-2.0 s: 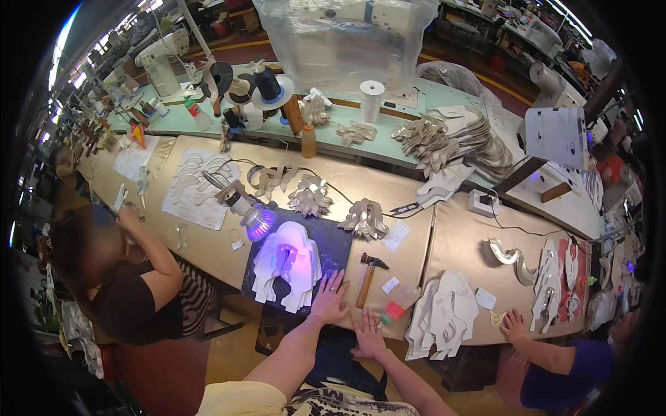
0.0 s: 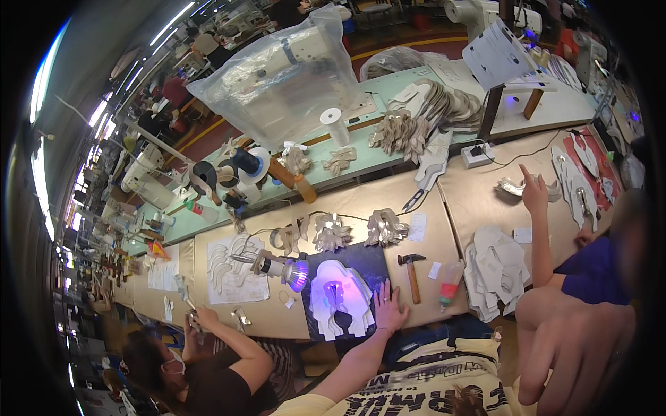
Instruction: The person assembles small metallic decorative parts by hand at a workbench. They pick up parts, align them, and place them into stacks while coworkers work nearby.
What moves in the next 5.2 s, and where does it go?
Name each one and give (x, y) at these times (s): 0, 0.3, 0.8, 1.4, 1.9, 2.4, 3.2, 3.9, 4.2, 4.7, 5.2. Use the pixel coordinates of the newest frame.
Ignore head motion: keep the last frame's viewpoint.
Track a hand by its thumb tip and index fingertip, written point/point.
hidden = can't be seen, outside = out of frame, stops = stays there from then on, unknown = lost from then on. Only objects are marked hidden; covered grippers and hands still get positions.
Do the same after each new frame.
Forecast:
left hand: (406, 304)/(397, 287) (404, 302)/(394, 284) (373, 256)/(361, 248) (380, 261)/(365, 254) stops

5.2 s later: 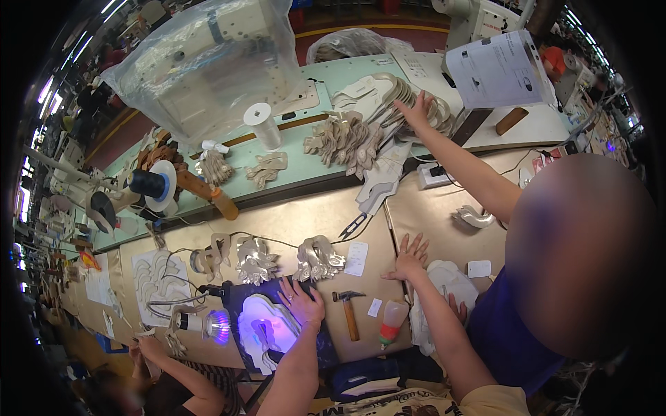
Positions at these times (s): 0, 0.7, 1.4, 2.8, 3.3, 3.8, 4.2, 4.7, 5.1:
bundle of metallic beige trim pieces: (344, 141) (344, 141) (344, 141) (341, 144) (316, 133) stops
large stack of white and metallic shoe uppers: (393, 105) (393, 105) (393, 105) (393, 105) (393, 105) (393, 105) (398, 106) (404, 104) (414, 98)

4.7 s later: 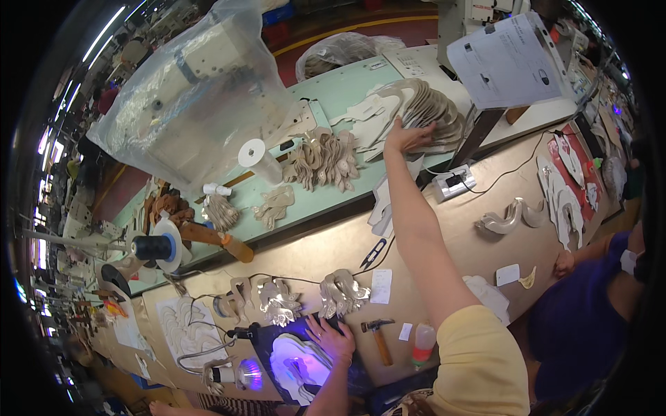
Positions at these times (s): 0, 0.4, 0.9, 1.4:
large stack of white and metallic shoe uppers: (408, 118) (421, 108) (414, 115) (410, 115)
right hand: (399, 119)/(435, 122) (379, 118)/(397, 95) (397, 120)/(439, 148) (404, 113)/(446, 151)

